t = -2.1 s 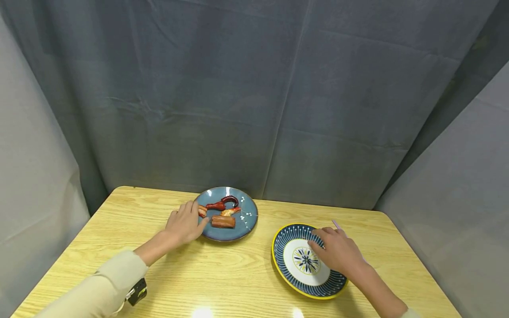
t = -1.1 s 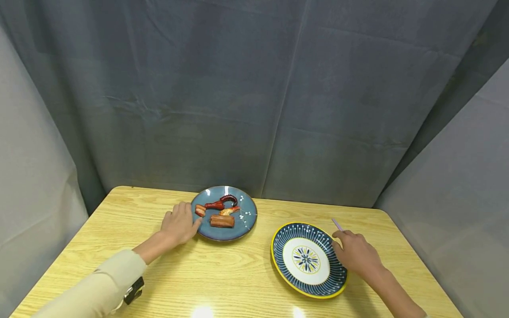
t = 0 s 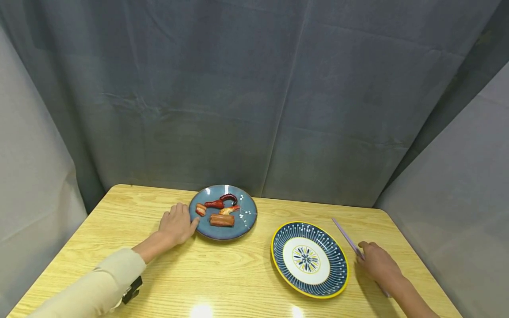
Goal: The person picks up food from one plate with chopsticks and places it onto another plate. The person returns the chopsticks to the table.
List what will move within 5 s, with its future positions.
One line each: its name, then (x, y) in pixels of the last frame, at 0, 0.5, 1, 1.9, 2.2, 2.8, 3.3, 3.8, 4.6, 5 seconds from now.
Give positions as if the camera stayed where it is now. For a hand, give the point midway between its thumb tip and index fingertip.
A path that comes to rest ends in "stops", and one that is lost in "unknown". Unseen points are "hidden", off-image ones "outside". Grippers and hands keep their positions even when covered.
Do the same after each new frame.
pair of lavender chopsticks: (355, 249) (355, 249) (359, 248) (358, 246) (357, 245) (360, 238) (352, 229) (342, 228) (315, 237) (302, 242)
right hand: (363, 248) (369, 262) (370, 263) (371, 259) (371, 259) (374, 253) (363, 238) (341, 240) (322, 237) (310, 245)

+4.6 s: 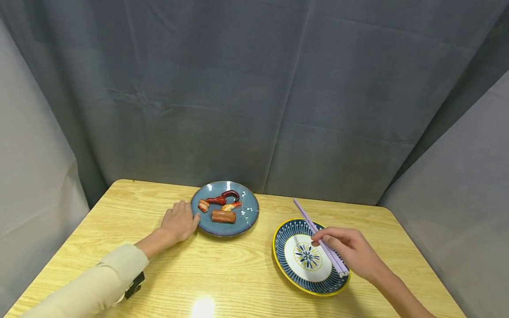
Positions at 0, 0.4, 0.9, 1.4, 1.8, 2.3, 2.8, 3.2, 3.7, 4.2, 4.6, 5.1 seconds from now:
pair of lavender chopsticks: (320, 237) (307, 242) (305, 234) (304, 228) (300, 226) (293, 222) (276, 215) (272, 212) (267, 209) (263, 209) (261, 209) (256, 209)
right hand: (324, 235) (313, 243) (307, 241) (313, 234) (311, 229) (301, 214) (286, 208) (282, 202) (279, 198) (273, 199) (271, 197) (267, 197)

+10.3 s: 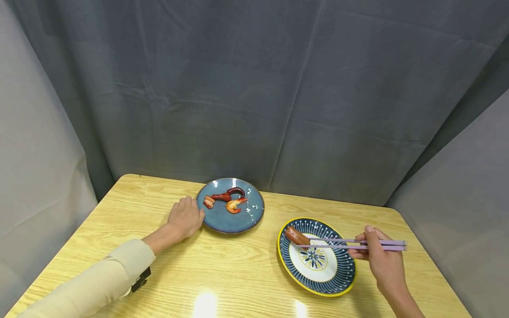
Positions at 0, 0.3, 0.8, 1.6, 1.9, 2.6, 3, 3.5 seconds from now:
pair of lavender chopsticks: (350, 244) (350, 245) (351, 247) (351, 237) (345, 222) (314, 203) (300, 196) (286, 190)
right hand: (365, 230) (366, 231) (366, 232) (362, 224) (355, 211) (323, 193) (309, 187) (297, 180)

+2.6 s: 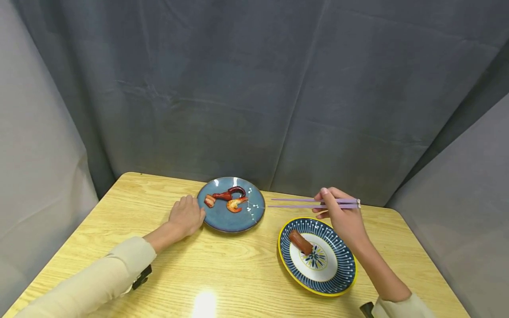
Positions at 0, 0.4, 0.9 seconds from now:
pair of lavender chopsticks: (315, 203) (301, 197) (287, 190)
right hand: (324, 194) (310, 187) (298, 180)

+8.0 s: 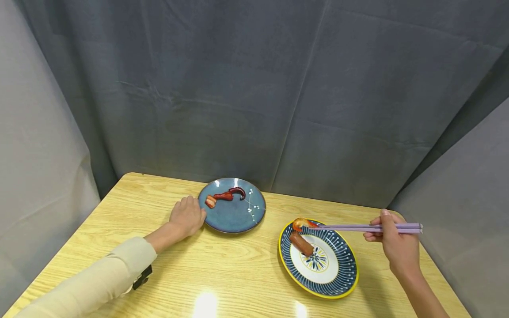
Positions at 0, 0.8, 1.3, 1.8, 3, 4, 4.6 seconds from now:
pair of lavender chopsticks: (366, 228) (368, 232) (371, 234) (373, 237) (369, 238) (353, 219) (328, 207)
orange shrimp: (303, 223) (306, 228) (310, 231) (312, 233) stops
right hand: (380, 215) (383, 219) (386, 221) (388, 224) (384, 225) (364, 207) (340, 197)

